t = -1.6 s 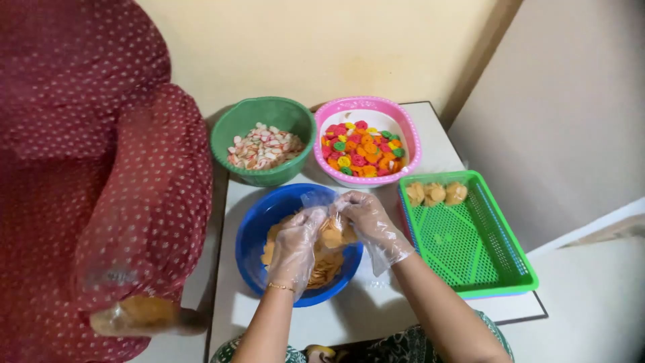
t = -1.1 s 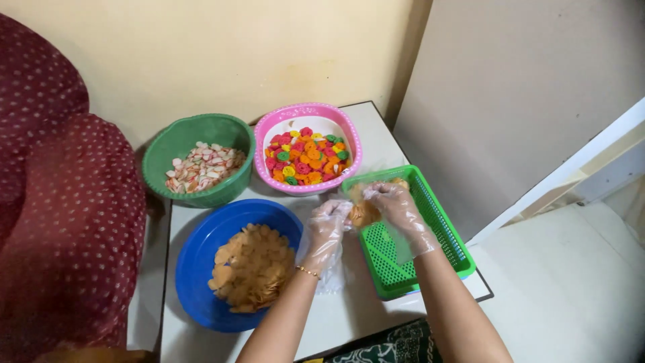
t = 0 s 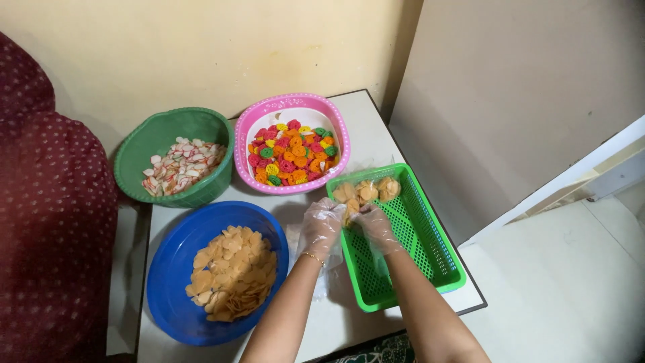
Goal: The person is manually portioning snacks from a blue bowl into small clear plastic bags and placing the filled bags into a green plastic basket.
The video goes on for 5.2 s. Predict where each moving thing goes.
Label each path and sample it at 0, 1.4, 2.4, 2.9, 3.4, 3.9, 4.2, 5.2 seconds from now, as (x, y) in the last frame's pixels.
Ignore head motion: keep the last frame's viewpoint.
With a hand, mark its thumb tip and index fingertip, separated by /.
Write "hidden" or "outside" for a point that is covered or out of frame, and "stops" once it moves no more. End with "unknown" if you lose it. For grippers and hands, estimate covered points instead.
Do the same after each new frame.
clear bag filled with tan chips: (352, 211) (345, 227) stops
small clear plastic bag: hidden (310, 256) (299, 253) (239, 250) (214, 246) (218, 269) (221, 270) (211, 268)
left hand: (344, 205)/(339, 209) (299, 277)/(293, 265) (315, 269)/(297, 255) (212, 252)/(215, 248) (175, 260)/(161, 247) (222, 269)/(219, 263) (205, 263)/(211, 256) (194, 263)/(201, 264)
right hand: (345, 218)/(355, 214) (316, 266)/(320, 270) (308, 252)/(304, 253) (263, 247)/(263, 252) (228, 252)/(230, 249) (207, 261)/(205, 269) (220, 264)/(218, 258) (212, 262)/(220, 256)

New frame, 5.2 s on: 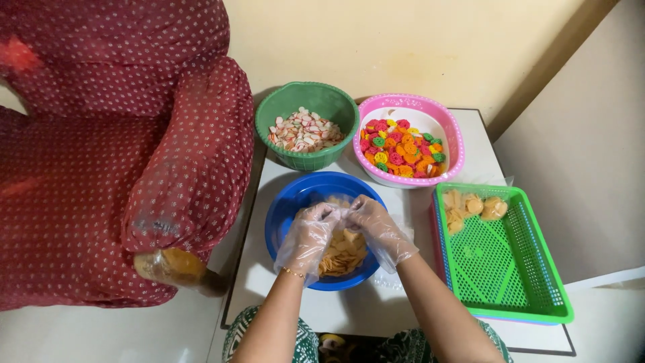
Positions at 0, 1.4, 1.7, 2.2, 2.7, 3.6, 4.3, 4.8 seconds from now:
small clear plastic bag: (341, 222) (335, 211) (333, 206) (324, 209) (303, 213) (301, 212) (323, 222) (333, 222)
left hand: (342, 212)/(340, 216) (345, 214)/(335, 212) (330, 211)/(328, 215) (318, 210)/(317, 210) (310, 202)/(307, 211) (310, 204)/(306, 208) (326, 217)/(323, 216) (335, 211)/(332, 213)
right hand: (339, 218)/(345, 214) (330, 223)/(335, 218) (338, 214)/(343, 212) (334, 220)/(339, 214) (325, 270)/(323, 253) (338, 258)/(341, 254) (337, 218)/(335, 206) (337, 215)/(337, 209)

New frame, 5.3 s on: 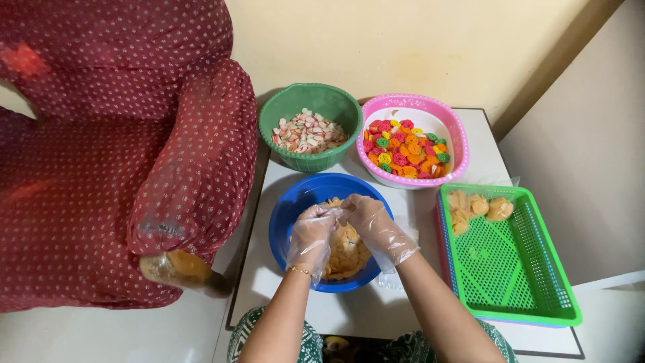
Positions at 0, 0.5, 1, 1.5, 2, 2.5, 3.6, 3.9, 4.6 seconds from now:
small clear plastic bag: (340, 224) (340, 225) (341, 226) (340, 225) (340, 221) (336, 226) (315, 205) (302, 205) (305, 207)
left hand: (336, 217)/(337, 215) (339, 218)/(341, 221) (340, 215)/(342, 221) (339, 214)/(342, 220) (337, 213)/(338, 219) (333, 214)/(336, 220) (277, 190)/(293, 200) (269, 193)/(285, 202) (274, 195)/(291, 200)
right hand: (343, 215)/(341, 210) (342, 218)/(340, 210) (343, 223)/(342, 214) (347, 215)/(342, 213) (349, 210)/(344, 207) (344, 233)/(338, 225) (347, 201)/(343, 196) (337, 239)/(337, 228) (335, 269)/(341, 264)

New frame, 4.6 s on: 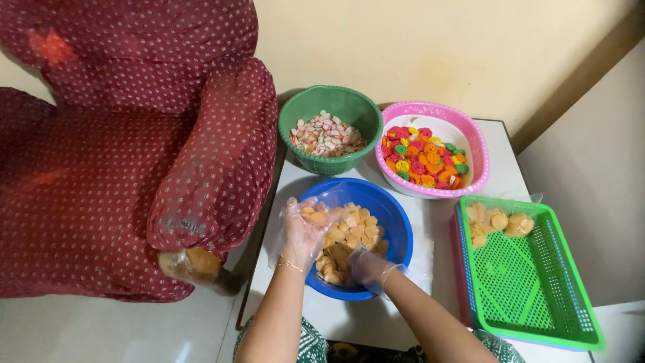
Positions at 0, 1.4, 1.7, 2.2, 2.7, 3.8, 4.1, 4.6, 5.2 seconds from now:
small clear plastic bag: (321, 208) (351, 222) (352, 223) (353, 225) (353, 224) (331, 207) stops
handful of tan chips: (314, 216) (339, 228) (338, 230) (341, 232) (343, 231) hidden hidden hidden hidden
left hand: (291, 194)/(308, 200) (312, 204)/(339, 211) (317, 203)/(341, 210) (317, 209)/(343, 211) (326, 210)/(345, 210) (308, 200)/(324, 202) (297, 196)/(317, 199) (315, 200)/(317, 201) (295, 196)/(309, 196)
right hand: (346, 272)/(352, 268) (385, 225)/(377, 217) (388, 224)/(378, 217) (389, 219)/(380, 216) (386, 215)/(381, 210) (369, 219)/(370, 215) (343, 272)/(335, 260) (336, 273)/(342, 266) (340, 262)/(345, 272)

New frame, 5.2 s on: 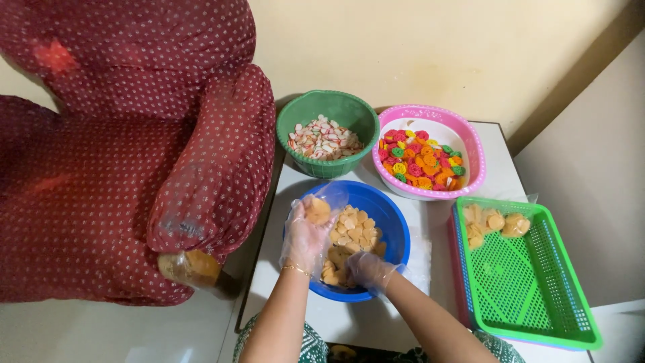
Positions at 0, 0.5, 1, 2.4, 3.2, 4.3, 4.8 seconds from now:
small clear plastic bag: (324, 206) (323, 206) (351, 216) (351, 218) (353, 221) stops
pinch of tan chips: hidden hidden (383, 185) (374, 200) (374, 195) hidden hidden
left hand: (292, 197)/(306, 197) (284, 199)/(303, 195) (318, 203)/(339, 198) (316, 211)/(337, 202) (325, 210)/(343, 203) (329, 209)/(336, 212) (323, 209)/(339, 211)
right hand: (338, 263)/(344, 273) (356, 247)/(354, 245) (382, 189)/(382, 186) (378, 204)/(374, 194) (382, 200)/(377, 193) (374, 208)/(372, 200) (376, 213)/(369, 210)

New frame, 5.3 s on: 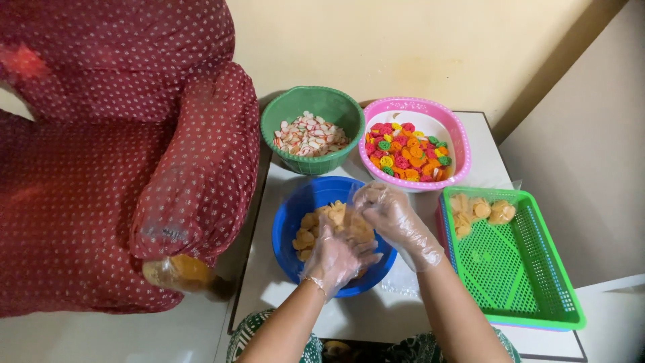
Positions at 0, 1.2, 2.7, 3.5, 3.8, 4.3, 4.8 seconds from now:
small clear plastic bag: (359, 224) (312, 205) (322, 211) (333, 213) (333, 215) (320, 208) (314, 205)
left hand: (320, 214)/(357, 220) (277, 197)/(303, 197) (288, 200)/(315, 199) (301, 198)/(311, 201) (301, 200)/(313, 202) (282, 200)/(306, 197) (272, 193)/(300, 195)
right hand: (361, 210)/(363, 213) (343, 281)/(361, 253) (372, 198)/(365, 191) (359, 206)/(354, 201) (360, 205)/(356, 196) (357, 218)/(358, 210) (336, 284)/(347, 261)

